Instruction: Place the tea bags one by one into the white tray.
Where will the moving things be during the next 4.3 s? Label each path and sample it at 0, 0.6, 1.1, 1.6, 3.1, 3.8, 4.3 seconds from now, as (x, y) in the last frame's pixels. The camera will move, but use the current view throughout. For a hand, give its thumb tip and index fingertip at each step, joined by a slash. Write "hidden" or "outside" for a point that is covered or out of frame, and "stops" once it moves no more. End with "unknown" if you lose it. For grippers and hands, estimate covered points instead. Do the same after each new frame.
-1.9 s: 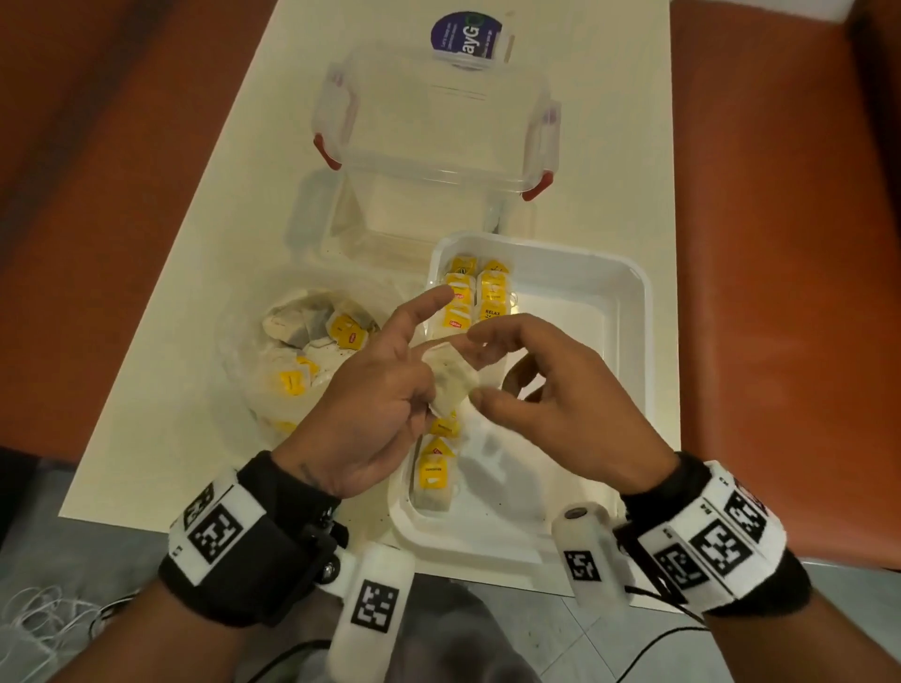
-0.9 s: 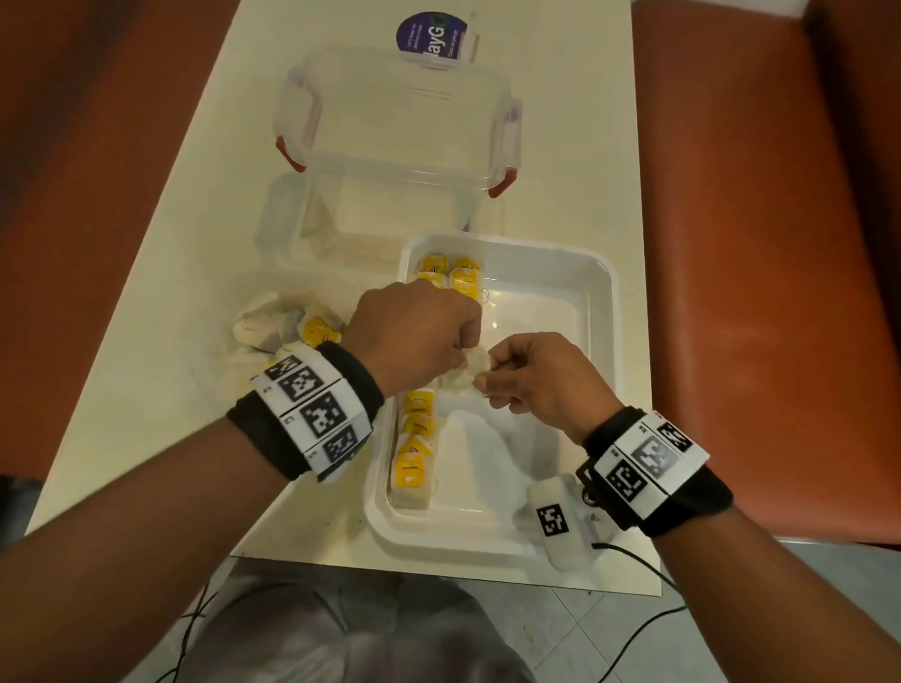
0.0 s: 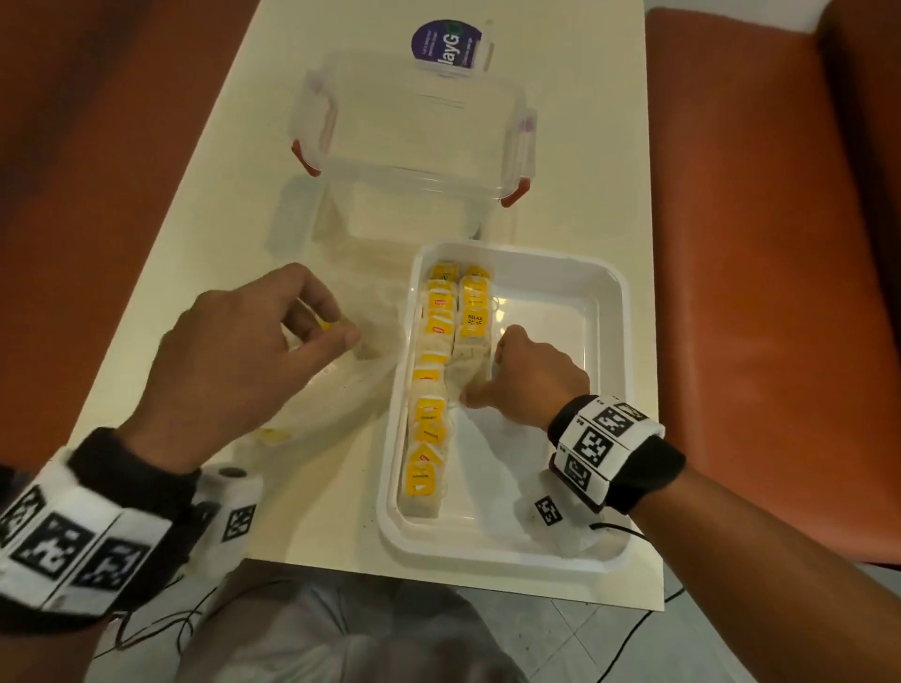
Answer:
tea bag with yellow tag: hidden hidden hidden (325, 324) (285, 263) (340, 284) (429, 251)
tea bag with yellow tag: hidden hidden hidden hidden (270, 257) (279, 283) (336, 305)
left hand: (365, 329)/(332, 320) (266, 379)/(276, 374) (337, 334)/(342, 283) (327, 337)/(309, 323) (275, 237)/(296, 236) (264, 236)/(289, 256) (313, 294)/(331, 265)
right hand: (458, 393)/(501, 361) (451, 387)/(502, 361) (376, 317)/(390, 291) (401, 322)/(407, 305) (332, 321)/(331, 317) (350, 255)/(359, 281) (436, 221)/(433, 234)

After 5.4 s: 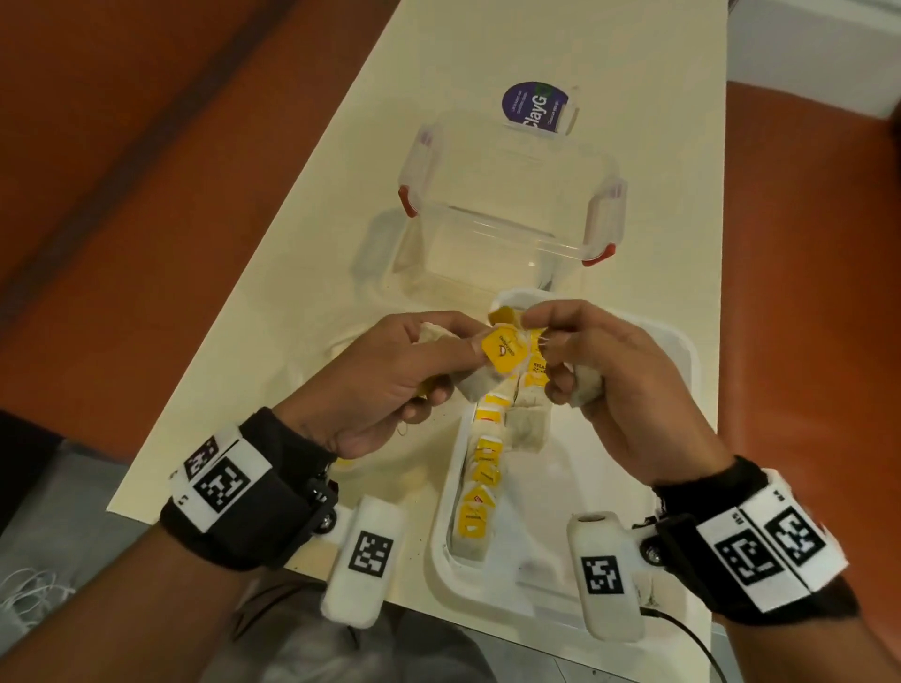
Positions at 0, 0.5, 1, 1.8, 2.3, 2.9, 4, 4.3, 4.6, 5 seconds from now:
tea bag with yellow tag: (586, 383) (586, 367) (587, 350) hidden hidden hidden hidden hidden (569, 430) (559, 446)
tea bag with yellow tag: (486, 366) (460, 368) (483, 377) (479, 346) (494, 331) (457, 342) (493, 412) (510, 418) (495, 367) (524, 436)
left hand: (498, 349)/(499, 351) (489, 349)/(483, 356) (510, 381)/(494, 373) (500, 342)/(478, 321) (524, 320)/(521, 285) (489, 330)/(515, 308) (551, 373)/(534, 380) (589, 399)/(576, 403) (559, 336)/(542, 340) (576, 408)/(566, 405)
right hand: (549, 350)/(523, 328) (518, 334)/(505, 351) (511, 325)/(520, 331) (563, 340)/(578, 362) (520, 401)/(512, 401) (622, 339)/(620, 363) (562, 454)/(543, 411) (501, 423)/(495, 360) (556, 404)/(544, 406) (563, 446)/(563, 387)

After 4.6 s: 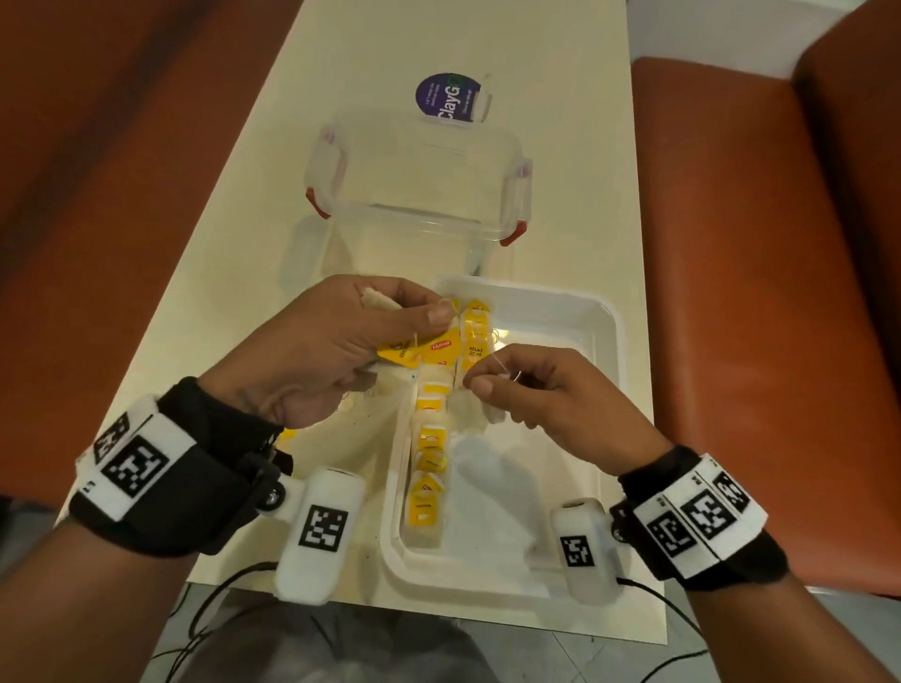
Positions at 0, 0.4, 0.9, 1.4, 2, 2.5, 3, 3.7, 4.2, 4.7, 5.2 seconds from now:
tea bag with yellow tag: (491, 406) (483, 422) (490, 448) (466, 417) stops
tea bag with yellow tag: (398, 353) (447, 418) (430, 412) (372, 412) (381, 394) (449, 376) (472, 420) (466, 437) (465, 439) (456, 450) (456, 450)
tea bag with yellow tag: hidden hidden hidden hidden hidden hidden hidden (337, 443) (359, 416) (423, 382) (459, 409)
left hand: (453, 315)/(443, 321) (491, 382)/(483, 382) (468, 374)/(461, 369) (414, 369)/(397, 362) (402, 356)/(393, 354) (447, 339)/(451, 344) (466, 427)/(456, 394) (387, 378)/(391, 389) (363, 357)/(405, 353) (407, 334)/(431, 334) (463, 432)/(460, 403)
right hand: (475, 382)/(466, 386) (487, 421)/(482, 365) (490, 456)/(481, 415) (468, 411)/(455, 393) (479, 396)/(486, 376) (467, 369)/(469, 369) (483, 407)/(488, 403) (473, 429)/(478, 424) (464, 404)/(489, 408) (428, 394)/(439, 399) (477, 398)/(480, 395)

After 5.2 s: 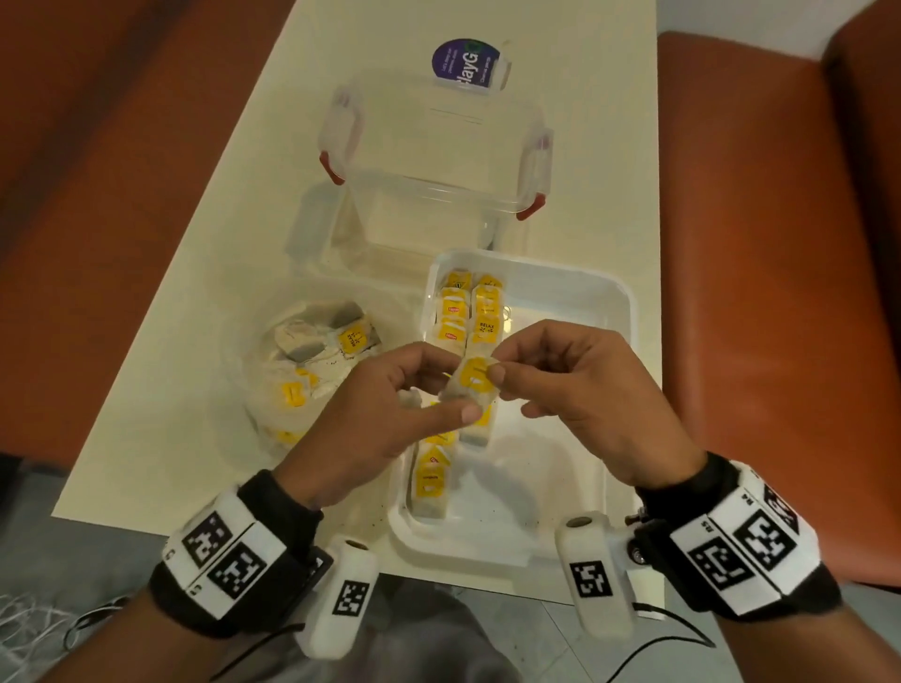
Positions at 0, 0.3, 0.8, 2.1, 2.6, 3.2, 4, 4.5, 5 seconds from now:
tea bag with yellow tag: (473, 380) (475, 420) (474, 440) (467, 426) stops
white tea bag: hidden hidden hidden (450, 385) (488, 437) (472, 474) (470, 452) (463, 477) (461, 462)
left hand: (476, 403)/(473, 375) (485, 453)/(482, 394) (384, 376)/(399, 367) (422, 342)/(469, 338) (498, 453)/(505, 416) (448, 515)/(457, 442) (397, 443)/(390, 420) (406, 447)/(396, 427) (393, 443)/(394, 420)
right hand: (491, 369)/(495, 367) (490, 412)/(493, 407) (484, 426)/(484, 426) (470, 370)/(469, 356) (492, 436)/(488, 421) (467, 480)/(464, 470) (468, 436)/(481, 428) (450, 475)/(467, 458) (441, 481)/(467, 471)

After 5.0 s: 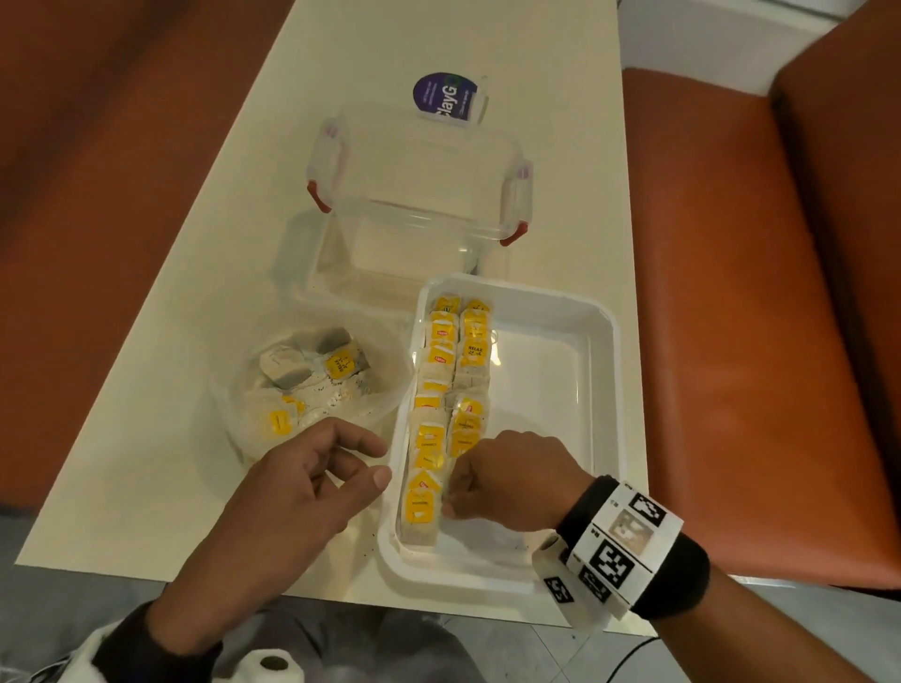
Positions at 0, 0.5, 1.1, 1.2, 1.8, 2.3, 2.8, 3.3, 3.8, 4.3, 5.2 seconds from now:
tea bag with yellow tag: hidden hidden hidden hidden (335, 345) (324, 316) (368, 336) (439, 364) (459, 433) (461, 530) (456, 496)
white tea bag: hidden hidden hidden hidden hidden hidden hidden (379, 389) hidden hidden (395, 439)
left hand: (388, 470)/(389, 447) (273, 388)/(283, 366) (366, 373)/(351, 332) (379, 375)/(357, 326) (347, 352)/(335, 344) (318, 312)/(331, 289) (357, 358)/(401, 319) (398, 320)/(428, 320) (463, 442)/(457, 451) (395, 408)/(408, 416) (382, 437)/(404, 390)
right hand: (435, 506)/(460, 494) (371, 390)/(409, 370) (403, 362)/(409, 351) (404, 363)/(411, 350) (413, 360)/(419, 348) (368, 336)/(398, 333) (397, 323)/(401, 325) (463, 366)/(457, 349) (474, 418)/(468, 395) (471, 513)/(459, 508) (459, 458)/(470, 453)

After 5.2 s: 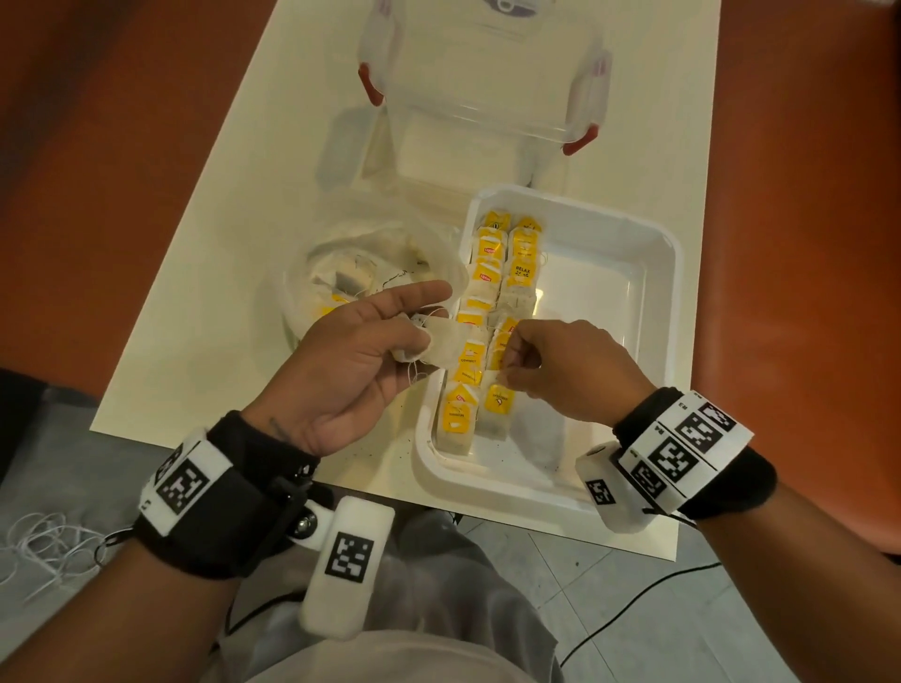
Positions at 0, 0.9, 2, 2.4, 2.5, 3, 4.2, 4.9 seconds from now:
white tea bag: (442, 342) (489, 321) (491, 431) stops
tea bag with yellow tag: hidden hidden hidden (375, 370) (386, 370) (435, 333) (566, 266) (562, 247)
left hand: (427, 341)/(453, 296) (484, 361)/(500, 321) (431, 336)/(401, 370) (390, 291)/(412, 333) (383, 305)/(424, 331) (434, 332)/(450, 278) (575, 295)/(561, 293) (470, 304)/(469, 307)
right hand: (498, 375)/(511, 371) (506, 312)/(504, 301) (494, 418)/(492, 412) (498, 411)/(508, 401) (499, 411)/(512, 401) (456, 345)/(470, 353) (575, 263)/(578, 263) (566, 229)/(570, 241)

